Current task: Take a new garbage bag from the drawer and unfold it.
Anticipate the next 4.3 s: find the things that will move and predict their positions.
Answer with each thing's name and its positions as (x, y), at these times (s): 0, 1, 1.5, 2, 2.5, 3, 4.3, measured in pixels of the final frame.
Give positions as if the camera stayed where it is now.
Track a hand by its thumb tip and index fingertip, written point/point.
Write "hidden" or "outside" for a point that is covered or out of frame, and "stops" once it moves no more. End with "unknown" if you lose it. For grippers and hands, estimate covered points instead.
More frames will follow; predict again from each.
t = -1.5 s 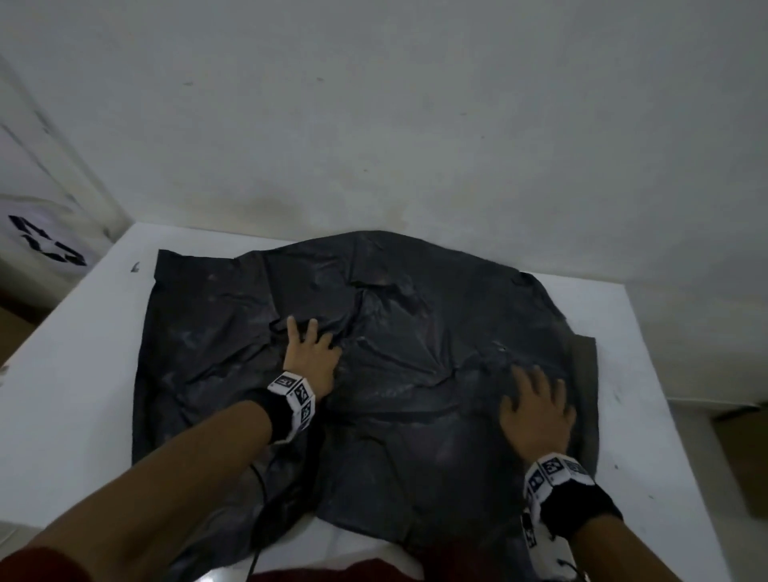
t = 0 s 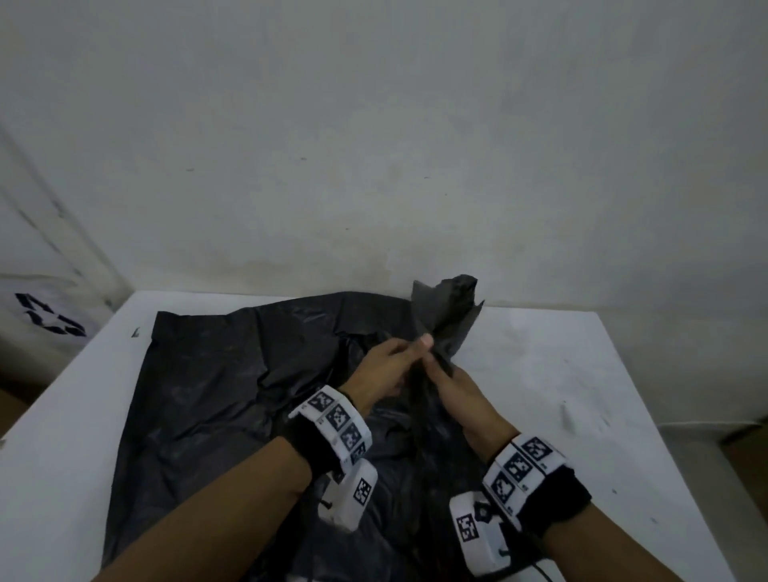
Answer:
black garbage bag: (312, 408) (361, 400) (383, 368) (397, 313) (394, 335) (410, 327) (351, 392)
left hand: (426, 337)/(424, 356) (315, 298)/(353, 304) (392, 298)/(349, 355) (358, 294)/(384, 294) (374, 296)/(397, 326) (318, 278)/(367, 278) (282, 288)/(311, 304)
right hand: (422, 352)/(408, 355) (440, 332)/(419, 354) (468, 260)/(432, 269) (488, 237)/(449, 245) (494, 257)/(439, 258) (516, 285)/(505, 298) (482, 251)/(455, 279)

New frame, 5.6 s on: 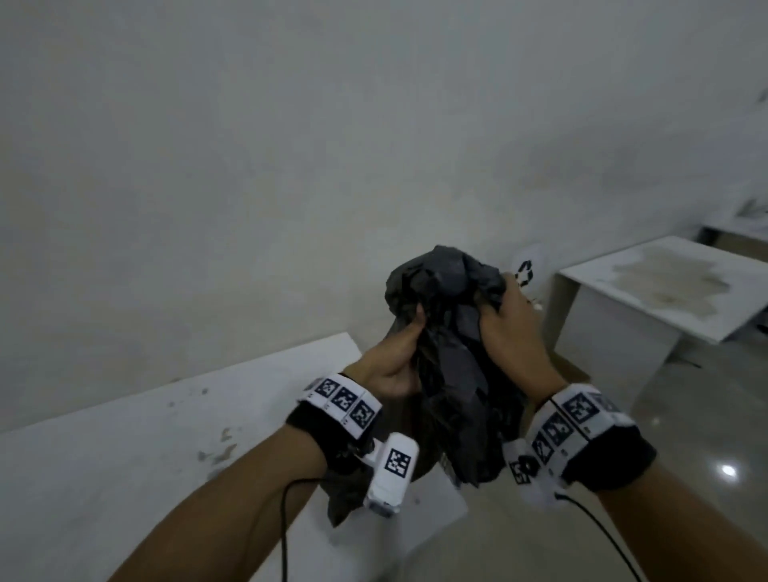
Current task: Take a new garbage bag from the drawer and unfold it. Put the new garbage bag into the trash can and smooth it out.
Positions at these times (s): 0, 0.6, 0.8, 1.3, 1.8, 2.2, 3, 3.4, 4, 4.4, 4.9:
black garbage bag: (450, 354) (545, 380) (552, 351) (514, 320) (476, 361) (439, 395) (418, 458) (431, 448) (423, 462) (421, 467) (428, 470)
left hand: (441, 304)/(476, 323) (480, 326)/(493, 327) (513, 329)/(504, 338) (465, 302)/(460, 317) (447, 382)/(443, 389) (406, 406)/(408, 403) (410, 478)/(386, 481) (423, 462)/(420, 463) (424, 466)/(416, 468) (412, 476)/(406, 483) (435, 479)/(424, 476)
right hand: (480, 291)/(480, 291) (608, 355)/(584, 355) (608, 305)/(585, 307) (532, 270)/(522, 290) (480, 327)/(471, 333) (438, 352)/(430, 361) (427, 435)/(418, 424) (437, 424)/(432, 418) (431, 452)/(423, 450) (427, 446)/(420, 439) (421, 444)/(416, 439)

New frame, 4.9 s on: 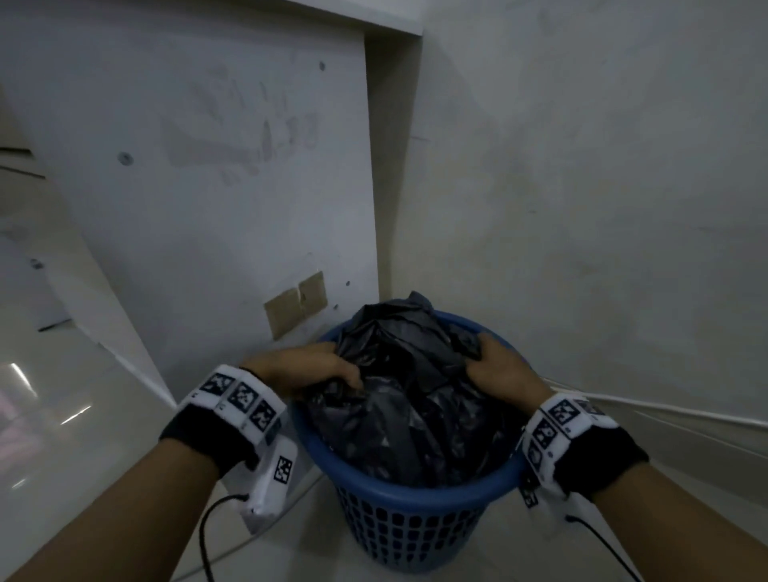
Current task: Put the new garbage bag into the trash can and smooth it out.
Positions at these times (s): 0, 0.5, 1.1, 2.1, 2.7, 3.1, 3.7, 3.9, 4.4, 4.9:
black garbage bag: (408, 396) (423, 385) (478, 412) (450, 368) (432, 356) (432, 382) (435, 390) (432, 384) (445, 400) (431, 380)
left hand: (370, 391)/(373, 380) (321, 320)/(334, 343) (386, 365)/(376, 427) (357, 352)/(356, 372) (323, 343)/(343, 342) (372, 418)/(371, 437) (344, 424)/(368, 430) (313, 356)/(330, 372) (443, 460)/(450, 399) (404, 414)/(408, 399)
right hand: (453, 354)/(460, 347) (488, 332)/(484, 303) (579, 335)/(600, 356) (578, 329)/(574, 340) (584, 338)/(568, 354) (568, 360)/(573, 383) (571, 376)/(572, 413) (587, 367)/(581, 405) (537, 417)/(544, 391) (498, 443)/(491, 452)

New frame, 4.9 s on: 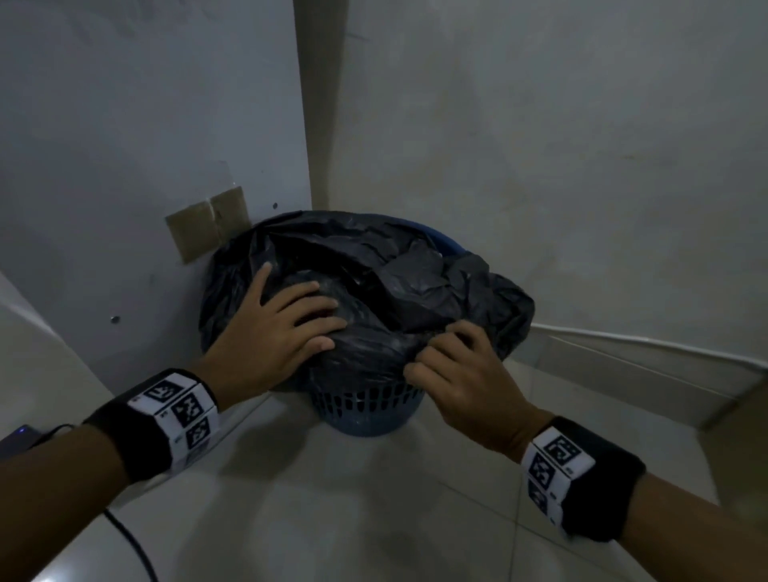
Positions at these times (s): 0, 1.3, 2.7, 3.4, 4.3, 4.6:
black garbage bag: (360, 300) (372, 295) (332, 312) (324, 311) (362, 308) (375, 318)
left hand: (330, 334)/(337, 322) (331, 330)/(333, 322) (369, 362)/(350, 402) (377, 356)/(360, 346) (397, 376)/(378, 362) (327, 342)/(320, 343)
right hand: (423, 358)/(416, 368) (474, 298)/(462, 300) (454, 301)/(458, 312) (434, 287)/(445, 290) (485, 260)/(471, 281) (508, 285)/(505, 301)

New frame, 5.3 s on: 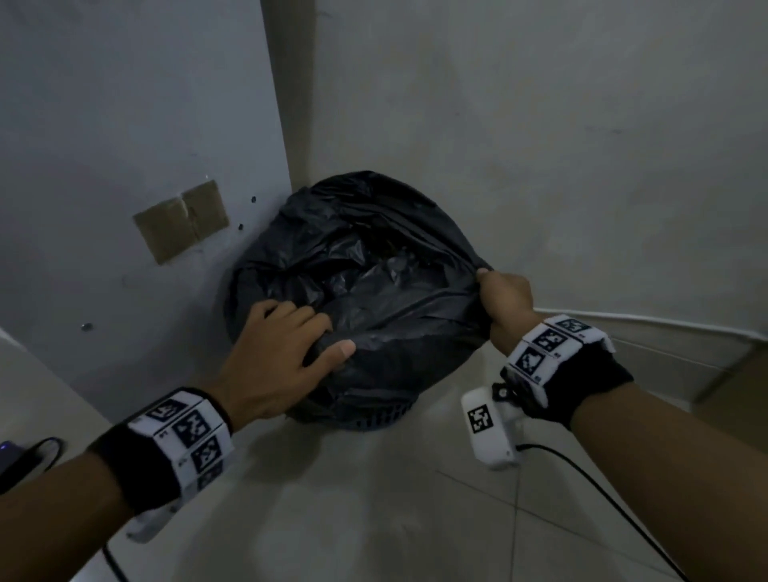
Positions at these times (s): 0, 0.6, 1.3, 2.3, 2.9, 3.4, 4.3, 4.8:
black garbage bag: (360, 294) (360, 276) (359, 279) (323, 268) (364, 273) (368, 305) (347, 311) (349, 306)
left hand: (346, 338)/(320, 347) (353, 320)/(362, 297) (352, 344)/(339, 319) (301, 259)/(331, 258) (344, 261)/(373, 292) (319, 316)/(301, 326) (323, 351)/(344, 309) (302, 318)/(310, 326)
right hand: (481, 270)/(480, 283) (436, 313)/(430, 313) (444, 249)/(438, 262) (381, 240)/(385, 260) (462, 274)/(454, 268) (441, 359)/(439, 365) (463, 319)/(455, 332) (483, 259)/(473, 272)

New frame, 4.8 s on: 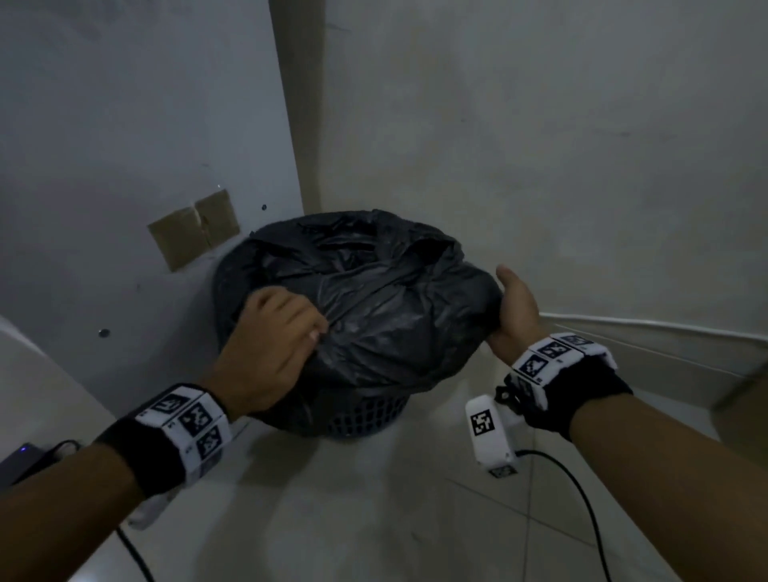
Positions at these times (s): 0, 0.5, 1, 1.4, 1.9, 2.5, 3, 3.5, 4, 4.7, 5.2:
black garbage bag: (358, 312) (342, 307) (347, 313) (340, 320) (338, 317) (348, 318) (353, 316) (375, 282) (437, 311) (476, 354) (489, 359)
blue plastic mesh trash can: (362, 415) (362, 415) (362, 415) hidden hidden hidden (354, 344) (370, 308) (442, 335) (491, 388) (505, 414)
left hand: (311, 325)/(319, 333) (399, 356)/(393, 327) (313, 353)/(320, 332) (320, 340)/(333, 321) (322, 344)/(320, 332) (307, 338)/(310, 303) (275, 306)/(280, 321) (292, 305)/(304, 306) (334, 315)/(342, 307) (370, 315)/(374, 316) (370, 298)/(374, 300)
right hand: (492, 265)/(481, 278) (434, 370)/(429, 358) (479, 286)/(460, 308) (444, 306)/(440, 308) (429, 328)/(425, 351) (464, 366)/(462, 374) (427, 282)/(439, 288) (474, 295)/(515, 271) (341, 378)/(347, 366) (406, 400)/(416, 346) (405, 385)/(412, 372)

